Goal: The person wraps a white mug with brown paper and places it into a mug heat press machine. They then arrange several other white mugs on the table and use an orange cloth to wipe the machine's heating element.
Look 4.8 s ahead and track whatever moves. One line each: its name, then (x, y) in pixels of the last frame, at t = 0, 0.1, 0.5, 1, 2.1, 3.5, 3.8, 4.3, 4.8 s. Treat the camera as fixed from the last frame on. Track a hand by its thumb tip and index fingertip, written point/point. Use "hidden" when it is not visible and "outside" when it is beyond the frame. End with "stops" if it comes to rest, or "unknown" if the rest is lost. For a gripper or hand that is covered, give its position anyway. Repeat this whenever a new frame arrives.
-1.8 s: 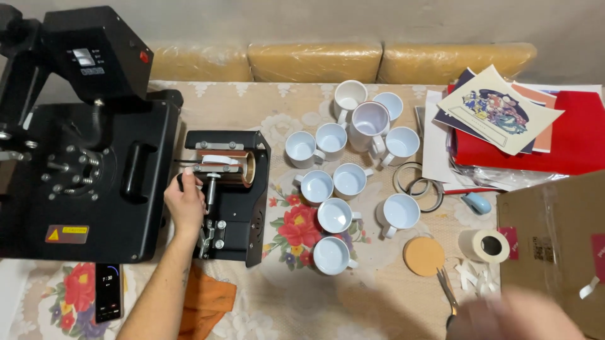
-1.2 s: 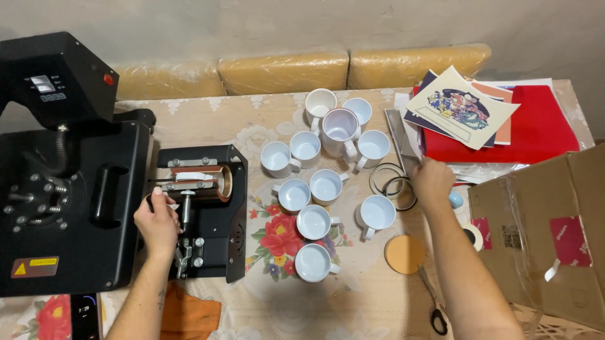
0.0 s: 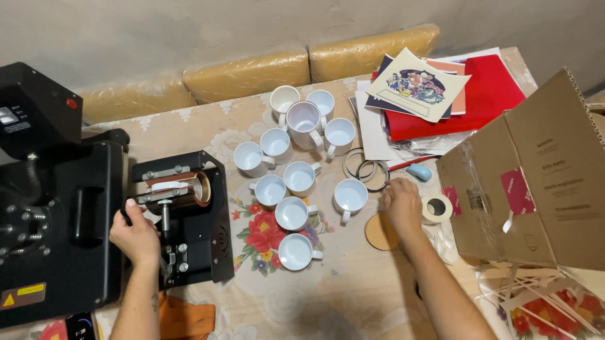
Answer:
white mug: (249, 159) (249, 159) (249, 159) (249, 159) (249, 159) (251, 156) (252, 156) (257, 107) (262, 111)
thin dark tape roll: (358, 163) (358, 163) (356, 162) (357, 163) (373, 176) stops
left hand: (129, 201)/(145, 213) (129, 199)/(144, 212) (132, 199)/(139, 208) (130, 199)/(138, 210) (128, 199)/(134, 211) (263, 168)/(250, 141) (261, 168)/(249, 139) (266, 124)/(258, 92) (271, 117)/(270, 81)
right hand: (386, 194)/(385, 183) (384, 181)/(384, 176) (366, 191)/(362, 175) (362, 185)/(358, 180) (424, 171)/(426, 169) (340, 255)/(332, 244) (341, 254)/(333, 245) (338, 254)/(332, 247) (335, 257)/(330, 248)

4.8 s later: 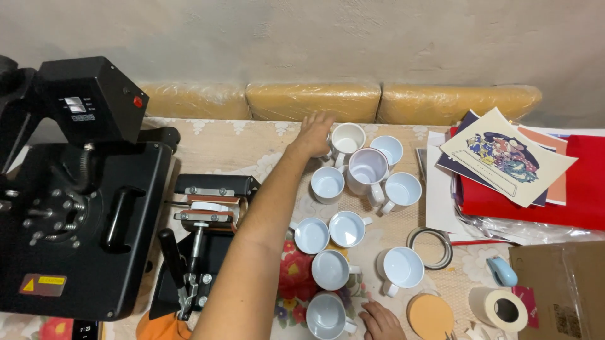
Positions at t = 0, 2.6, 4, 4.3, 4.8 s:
white mug: (321, 147) (316, 135) stops
tall frosted beer mug: (366, 171) (363, 163) (361, 119) (362, 118) (354, 124)
white mug: (387, 151) (387, 151) (396, 143) stops
left hand: (329, 154)/(337, 117) (338, 190)/(371, 138) (375, 130)/(349, 103) (380, 138)/(348, 93) (330, 205)/(345, 167)
right hand: (364, 324)/(360, 312) (405, 216)/(415, 203) (414, 134)/(414, 130) (405, 143)/(420, 128) (405, 210)/(394, 170)

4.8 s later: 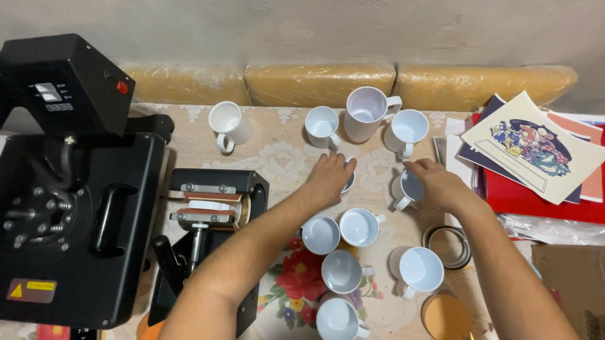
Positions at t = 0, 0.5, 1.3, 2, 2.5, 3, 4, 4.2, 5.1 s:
white mug: (341, 179) (337, 170) (331, 167) stops
white mug: (410, 186) (371, 160) (376, 159) stops
white mug: (320, 235) (320, 235) (320, 235) (320, 235) (320, 235) (321, 234) (323, 209) (327, 208) (337, 203)
white mug: (359, 227) (359, 227) (365, 229) (372, 228) (420, 215) (417, 211) stops
white mug: (341, 271) (341, 271) (341, 271) (341, 271) (340, 272) (339, 274) (369, 226) (373, 205) (377, 199)
white mug: (337, 319) (337, 319) (337, 319) (337, 319) (337, 319) (337, 319) (337, 319) (337, 319) (345, 309)
white mug: (418, 269) (418, 269) (413, 265) (425, 173) stops
left hand: (336, 202)/(353, 160) (332, 184)/(347, 149) (361, 254)/(380, 209) (361, 242)/(381, 210) (412, 231)/(430, 193) (301, 253)/(325, 209) (328, 232)/(319, 189) (332, 229)/(322, 188) outside
right hand: (419, 209)/(407, 164) (378, 181)/(363, 142) (421, 292)/(403, 243) (422, 191)/(446, 145) (443, 251)/(469, 219) (355, 297)/(328, 256) (359, 248)/(382, 204) (359, 216)/(389, 183) (339, 332)/(347, 283)

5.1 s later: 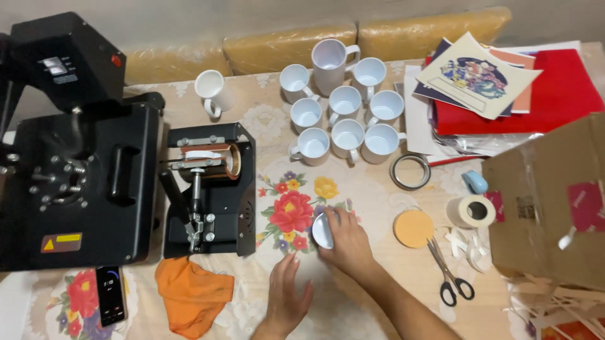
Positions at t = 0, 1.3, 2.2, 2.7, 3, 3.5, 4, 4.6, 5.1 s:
orange cloth: (192, 295) (192, 295) (196, 300) outside outside outside outside (280, 331) outside
white mug: (328, 230) (376, 172) stops
left hand: (309, 279)/(296, 260) (299, 284)/(291, 256) (203, 322)/(201, 306) outside outside outside/(211, 314) (174, 326)/(164, 301) (223, 332)/(221, 310) outside
right hand: (324, 248)/(327, 208) (383, 289)/(387, 270) (323, 303)/(321, 272) (335, 313)/(319, 275) (341, 305)/(328, 289) outside/(253, 336) (326, 333)/(330, 306) (346, 322)/(337, 305) outside

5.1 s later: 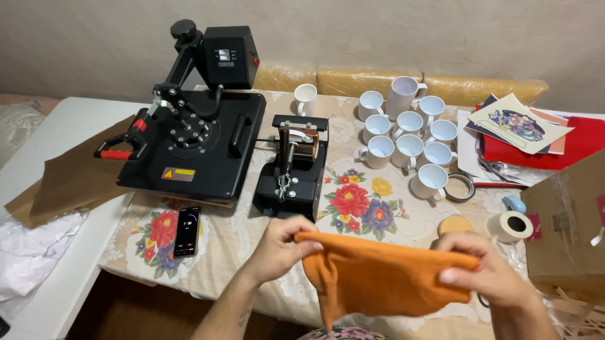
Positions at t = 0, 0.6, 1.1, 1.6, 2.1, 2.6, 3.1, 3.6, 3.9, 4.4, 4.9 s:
orange cloth: (380, 277) (376, 280) (386, 279) (388, 252) (387, 249) (378, 225) (380, 233) (380, 233) (381, 234) (384, 230) (384, 230)
left hand: (318, 242)/(318, 238) (343, 266)/(339, 240) (352, 288)/(347, 260) (322, 243)/(310, 226) (294, 253)/(280, 232) (285, 250)/(277, 229) (285, 249)/(277, 225) (281, 251)/(276, 229) stops
right hand: (446, 266)/(441, 266) (428, 279)/(406, 275) (399, 281)/(402, 280) (399, 248)/(422, 230) (380, 235)/(382, 232) (381, 214)/(390, 220) (386, 223)/(393, 235) (385, 230)/(386, 214) (385, 230)/(387, 216) (404, 224)/(408, 218) (490, 240)/(493, 235)

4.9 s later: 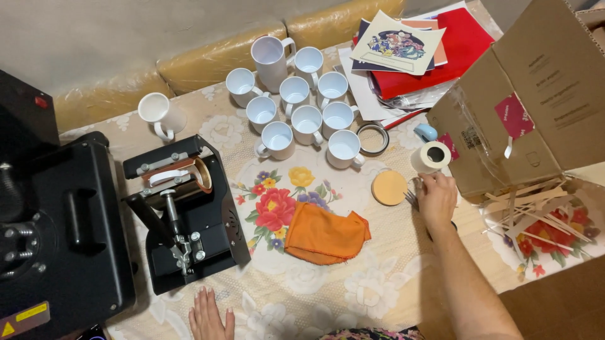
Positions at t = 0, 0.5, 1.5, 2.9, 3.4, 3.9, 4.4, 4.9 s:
orange cloth: (324, 233) (324, 233) (312, 241) (336, 234) stops
right hand: (420, 181)/(420, 175) (415, 184)/(416, 182) (320, 232)/(326, 204) (346, 224)/(353, 208) stops

